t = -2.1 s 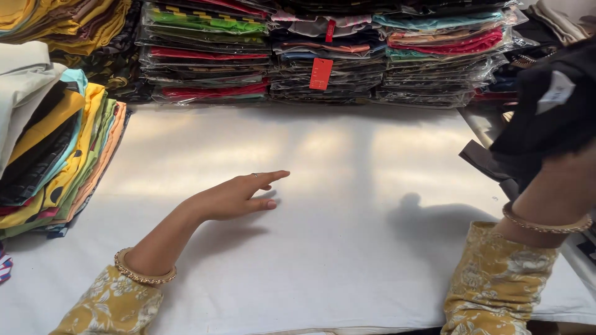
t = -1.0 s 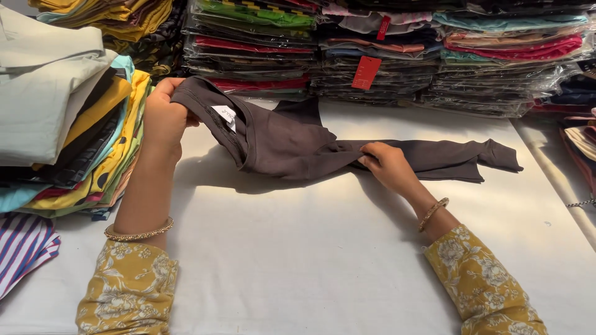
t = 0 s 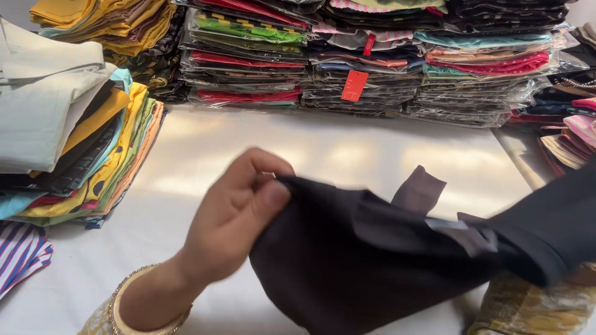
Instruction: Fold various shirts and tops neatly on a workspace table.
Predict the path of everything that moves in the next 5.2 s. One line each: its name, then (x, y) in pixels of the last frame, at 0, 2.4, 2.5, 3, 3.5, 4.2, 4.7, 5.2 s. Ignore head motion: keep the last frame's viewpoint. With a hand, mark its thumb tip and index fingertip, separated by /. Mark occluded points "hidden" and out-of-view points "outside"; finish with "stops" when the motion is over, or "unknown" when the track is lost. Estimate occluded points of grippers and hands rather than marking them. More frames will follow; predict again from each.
dark long-sleeved top: (372, 261) (300, 231) (300, 231) (301, 189) (293, 181) (316, 163) (323, 159) (298, 193)
left hand: (275, 195)/(286, 182) (206, 136)/(215, 116) (236, 147)/(231, 130) (216, 125)/(204, 93) (220, 146)/(213, 121) (241, 181)/(259, 171) (249, 208)/(250, 204) (174, 272)/(192, 238)
right hand: outside (558, 176)/(538, 149) (466, 151)/(457, 122) (401, 125)/(419, 92) (351, 158)/(346, 147) (397, 219)/(385, 199) (418, 212)/(414, 206) (416, 277)/(402, 262)

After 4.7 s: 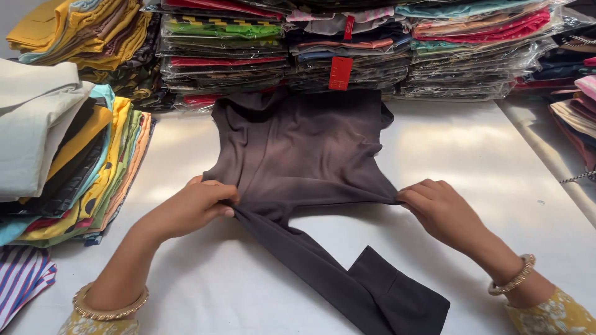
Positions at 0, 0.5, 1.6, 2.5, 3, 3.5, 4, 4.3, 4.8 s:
dark long-sleeved top: (303, 158) (283, 193) (292, 172) (287, 162) (287, 163) (285, 168) (285, 166) (283, 169) (290, 176)
left hand: (231, 213)/(233, 208) (162, 279)/(179, 245) (203, 194)/(203, 201) (201, 190)/(207, 175) (189, 198)/(200, 189) (192, 206)/(199, 193) (188, 229)/(202, 201) (187, 224)/(196, 199) (191, 232)/(179, 223)
right hand: (404, 206)/(401, 199) (406, 272)/(391, 257) (397, 197)/(402, 181) (377, 189)/(375, 166) (402, 202)/(395, 191) (407, 226)/(396, 208) (402, 211)/(393, 203) (398, 209)/(395, 194) (385, 218)/(381, 206)

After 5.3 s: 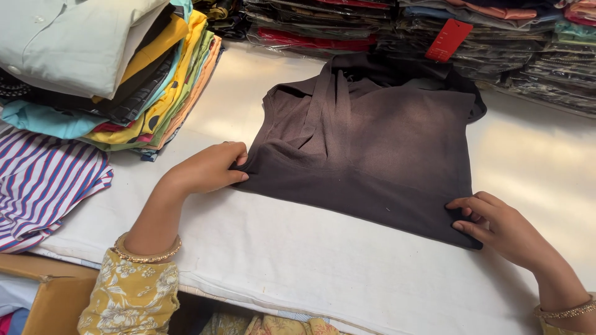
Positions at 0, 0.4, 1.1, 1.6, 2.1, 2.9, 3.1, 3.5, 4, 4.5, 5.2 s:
dark long-sleeved top: (361, 149) (356, 146) (340, 154) (330, 163) (342, 153) (341, 156) (348, 151) (340, 148) (334, 148) (334, 148) (349, 161)
left hand: (245, 183)/(234, 167) (240, 176)/(236, 145) (325, 194)/(329, 171) (326, 200)/(337, 169) (320, 194)/(311, 164) (319, 215)/(335, 180) (318, 215)/(333, 177) (315, 213)/(328, 168) (305, 167)/(302, 133) (325, 203)/(340, 175) (326, 175)/(333, 148)
right hand: (450, 225)/(448, 210) (451, 220)/(448, 204) (414, 160)/(412, 139) (482, 11)/outside outside (594, 175)/(590, 140) (565, 72)/(577, 51) (483, 113)/(492, 106) (392, 123)/(383, 113) (382, 163)/(377, 147) (498, 47)/(505, 47)

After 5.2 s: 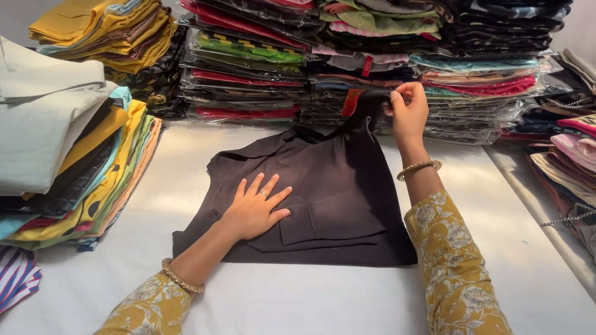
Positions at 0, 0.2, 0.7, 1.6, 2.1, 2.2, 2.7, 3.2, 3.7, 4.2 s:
dark long-sleeved top: (303, 197) (297, 201) (290, 204) (309, 201) (300, 195) (301, 197) (300, 195) (298, 192) (293, 202) (297, 207)
left hand: (287, 213)/(289, 188) (287, 212)/(289, 188) (280, 209)/(280, 183) (263, 194)/(274, 170) (256, 142)/(253, 135) (273, 147)/(263, 134) (243, 154)/(242, 133) (211, 116)/(214, 113) (216, 161)/(214, 142) (201, 149)/(200, 135)
right hand: (393, 92)/(398, 92) (399, 59)/(400, 56) (321, 183)/(297, 174) (383, 146)/(383, 141) (380, 162)/(378, 155) (376, 162)/(376, 154) (375, 163)/(373, 155) (376, 152)/(378, 146) (376, 182)/(373, 178) (376, 165)/(376, 151)

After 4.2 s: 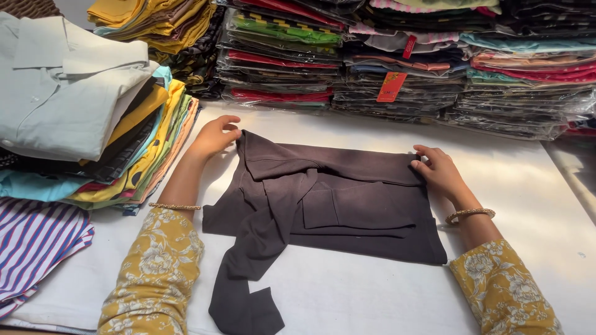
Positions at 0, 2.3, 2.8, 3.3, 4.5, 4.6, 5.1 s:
dark long-sleeved top: (326, 198) (338, 190) (334, 191) (333, 191) stops
left hand: (238, 133)/(239, 120) (298, 148)/(300, 158) (296, 141)/(312, 164) (300, 178)/(314, 169) (297, 177)/(312, 166) (297, 176)/(312, 165) (286, 142)/(294, 137)

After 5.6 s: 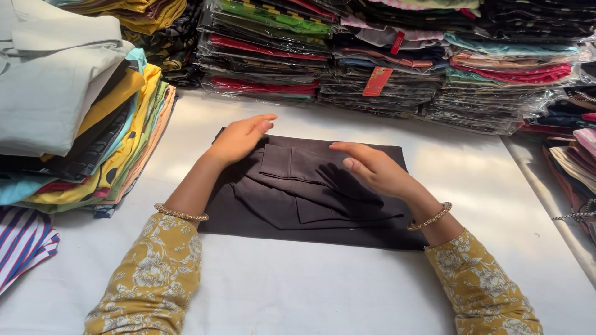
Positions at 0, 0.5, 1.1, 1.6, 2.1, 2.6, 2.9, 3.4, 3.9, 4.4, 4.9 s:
dark long-sleeved top: (307, 191) (307, 191) (304, 179) (280, 184) (266, 189) (269, 177) (325, 147) (368, 147) (344, 186) (344, 186) (339, 189)
left hand: (269, 126)/(275, 119) (314, 186)/(315, 162) (412, 231)/(416, 225) (331, 190)/(328, 189) (224, 210)/(201, 198) (216, 195)/(206, 185) (256, 133)/(253, 96) (309, 149)/(320, 134) (300, 179)/(303, 170) (331, 175)/(334, 147) (286, 152)/(278, 156)
right hand: (348, 159)/(336, 146) (409, 144)/(404, 135) (390, 145)/(397, 140) (338, 123)/(322, 116) (235, 132)/(229, 121) (275, 127)/(273, 116) (400, 114)/(397, 86) (435, 160)/(431, 144) (437, 183)/(426, 171) (360, 169)/(357, 150) (383, 188)/(391, 192)

